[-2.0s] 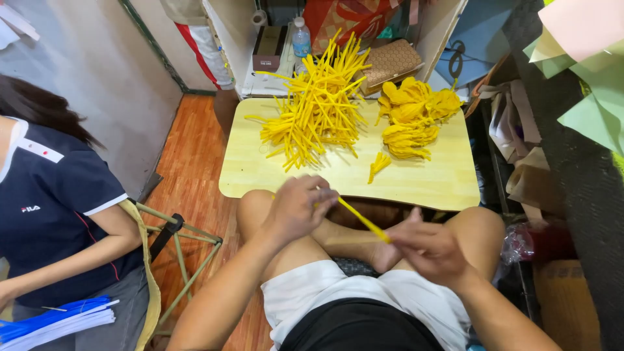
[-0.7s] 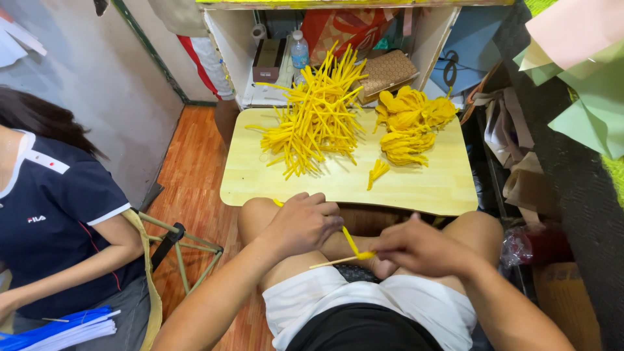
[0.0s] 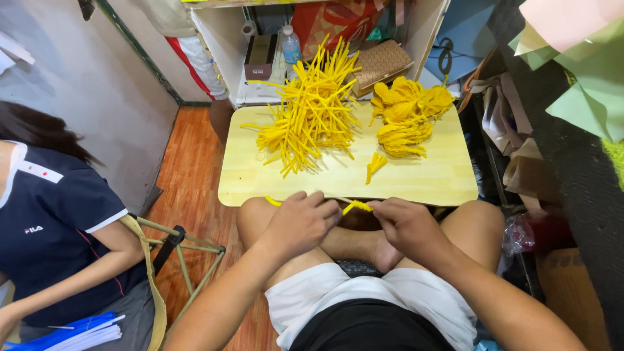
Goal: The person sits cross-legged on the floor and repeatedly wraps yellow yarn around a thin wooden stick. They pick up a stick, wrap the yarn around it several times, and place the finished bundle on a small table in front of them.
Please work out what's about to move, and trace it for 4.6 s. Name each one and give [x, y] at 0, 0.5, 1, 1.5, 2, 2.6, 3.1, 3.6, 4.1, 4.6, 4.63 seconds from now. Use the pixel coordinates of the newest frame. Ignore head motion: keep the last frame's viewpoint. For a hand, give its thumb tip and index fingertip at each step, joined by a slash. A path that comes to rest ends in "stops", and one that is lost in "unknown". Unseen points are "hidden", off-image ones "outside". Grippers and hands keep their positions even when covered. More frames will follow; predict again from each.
thin wooden stick: [351, 203] [354, 208] [346, 198] [354, 275] [344, 202] [352, 203] [359, 213] [353, 221] [351, 223] [350, 220] [352, 214]
yellow pipe-cleaner tassel: [351, 207] [356, 210] [357, 204] [370, 263] [356, 214] [365, 210] [364, 217] [361, 227] [364, 230] [360, 228] [358, 223]
left hand: [338, 221]/[334, 220] [343, 221]/[341, 220] [348, 212]/[344, 209] [358, 265]/[356, 268] [346, 209]/[345, 208] [347, 229]/[346, 225] [343, 225]/[338, 224] [331, 206]/[331, 207] [331, 214]/[335, 220] stops
right hand: [377, 214]/[365, 211] [381, 218]/[367, 214] [380, 214]/[369, 208] [394, 246]/[392, 256] [379, 211]/[368, 204] [398, 203]/[386, 202] [397, 210]/[382, 210] [395, 216]/[382, 217] [398, 215]/[379, 217] [390, 213]/[376, 214] [388, 212]/[375, 210]

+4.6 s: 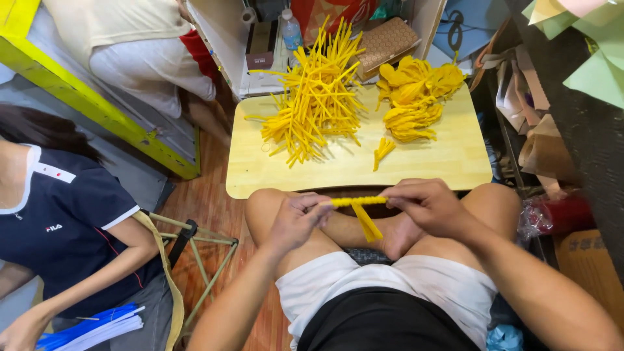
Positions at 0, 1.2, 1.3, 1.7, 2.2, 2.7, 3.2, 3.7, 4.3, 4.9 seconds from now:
thin wooden stick: [355, 202] [358, 197] [360, 206] [370, 275] [349, 211] [354, 227] [371, 228] [400, 203] [426, 181] [421, 190]
yellow pipe-cleaner tassel: [361, 211] [363, 206] [369, 212] [380, 277] [354, 222] [360, 238] [371, 234] [371, 239] [362, 154] [370, 141]
left hand: [329, 205]/[335, 207] [337, 197]/[341, 199] [344, 211]/[340, 215] [348, 290]/[345, 299] [317, 217]/[329, 219] [327, 228]/[319, 236] [355, 236]/[346, 234] [370, 231]/[363, 224] [348, 154]/[349, 154] [391, 155]/[369, 146]
right hand: [391, 199]/[378, 198] [394, 204]/[382, 201] [404, 211]/[385, 206] [402, 248]/[389, 255] [386, 214]/[377, 211] [387, 224]/[377, 222] [381, 226]/[372, 222] [373, 227]/[372, 213] [444, 190]/[440, 186] [434, 200]/[432, 196]

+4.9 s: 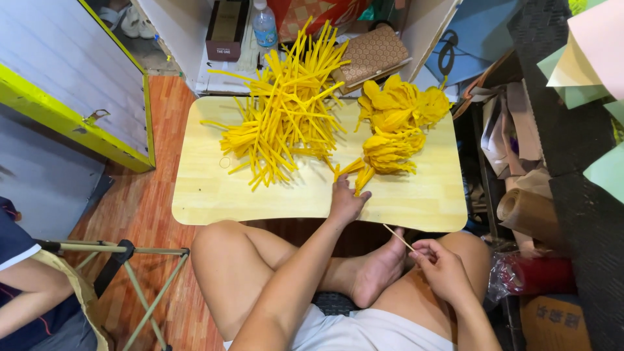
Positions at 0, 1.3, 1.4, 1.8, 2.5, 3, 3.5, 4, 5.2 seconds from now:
thin wooden stick: [401, 240] [397, 227] [397, 226] [403, 216] [381, 221] [384, 229] hidden hidden [324, 341]
yellow pipe-cleaner tassel: hidden hidden hidden [270, 80] [311, 269] [321, 281] [321, 276] [328, 298] [333, 327]
left hand: [370, 191]/[346, 175] [267, 86]/[279, 88] [272, 76]/[275, 72] [275, 87]/[270, 81] [315, 271]/[317, 266] [323, 285]/[326, 281] [322, 271]/[324, 270] [328, 296]/[329, 292] [325, 313]/[329, 309]
right hand: [414, 255]/[412, 249] [400, 248]/[399, 241] [400, 246]/[398, 240] [403, 241]/[400, 237] [393, 250]/[390, 242] [399, 253]/[399, 249] [384, 344]/[378, 341] [388, 350]/[376, 342] [345, 341]/[355, 346]

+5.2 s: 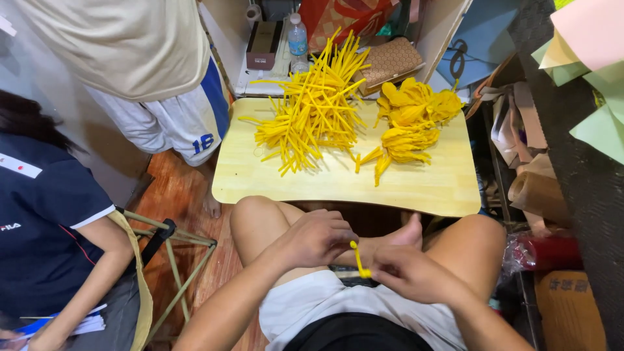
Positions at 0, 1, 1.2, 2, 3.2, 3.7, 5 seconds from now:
thin wooden stick: [351, 274] [355, 259] [373, 243] [361, 215] [365, 260] [360, 259] [366, 249]
yellow pipe-cleaner tassel: [360, 259] [370, 251] [346, 236] [347, 228] [376, 268] [370, 267] [369, 260]
left hand: [353, 246]/[357, 242] [357, 252]/[349, 250] [365, 247]/[369, 246] [365, 229]/[365, 223] [350, 247]/[349, 240] [340, 232]/[344, 229] [345, 245]/[344, 240]
right hand: [370, 273]/[378, 279] [377, 263]/[384, 267] [389, 248]/[390, 251] [375, 241]/[375, 241] [395, 254]/[397, 257] [395, 256]/[396, 262] [397, 251]/[403, 260]

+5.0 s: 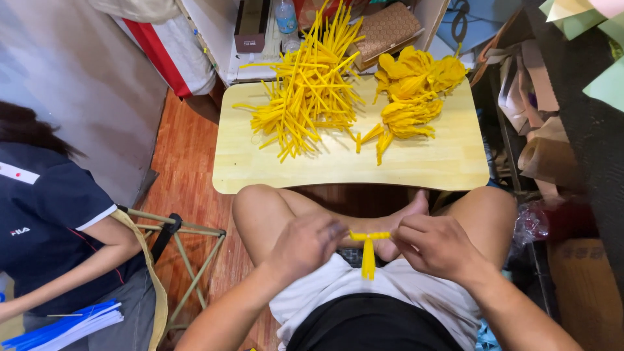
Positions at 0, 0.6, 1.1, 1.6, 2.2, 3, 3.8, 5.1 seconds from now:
thin wooden stick: [365, 237] [358, 243] [361, 243] [363, 245] [355, 216] [361, 243] [377, 234] [411, 196]
yellow pipe-cleaner tassel: [369, 248] [372, 256] [371, 257] [364, 257] [358, 230] [363, 246] [371, 247] [365, 123]
left hand: [344, 234]/[342, 229] [343, 233]/[347, 230] [341, 236]/[342, 236] [345, 243]/[336, 246] [332, 210]/[340, 215] [341, 244]/[345, 255] [369, 238]/[361, 239] [291, 97]/[289, 89]
right hand: [396, 237]/[404, 245] [394, 242]/[396, 247] [394, 241]/[394, 246] [390, 239]/[396, 249] [380, 222]/[377, 222] [391, 237]/[385, 240] [377, 239]/[383, 227] [420, 215]/[418, 209]

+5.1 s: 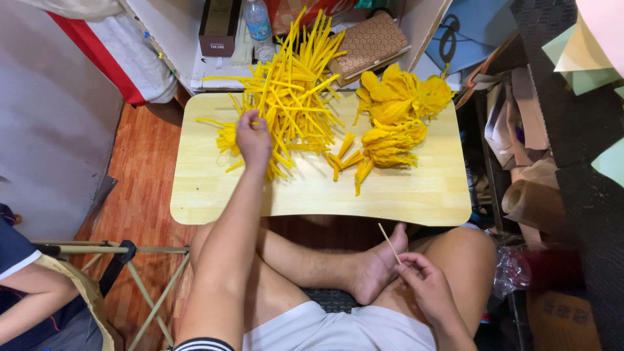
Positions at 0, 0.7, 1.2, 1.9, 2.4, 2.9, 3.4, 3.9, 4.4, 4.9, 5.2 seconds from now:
thin wooden stick: [390, 244] [383, 251] [381, 250] [386, 216] [395, 239] [399, 238] [376, 282] [351, 330] outside outside [326, 347]
yellow pipe-cleaner tassel: hidden hidden [244, 109] [311, 232] [318, 274] [320, 278] [328, 289] [325, 326] [327, 336] [324, 326] [328, 331]
left hand: [259, 121]/[257, 111] [252, 129]/[248, 118] [251, 112]/[251, 113] [312, 222]/[314, 222] [319, 271]/[322, 268] [322, 280]/[324, 273] [321, 303]/[327, 301] [330, 344]/[332, 334] [329, 334]/[327, 328] [328, 330]/[330, 319] [325, 317]/[329, 311]
right hand: [399, 267]/[397, 259] [391, 272]/[388, 266] [390, 271]/[387, 266] [383, 245]/[391, 231] [398, 272]/[394, 259] [407, 270]/[403, 262] [369, 324]/[361, 326] [371, 334]/[364, 332] outside [359, 334]/[359, 343] [347, 346]/[350, 348]

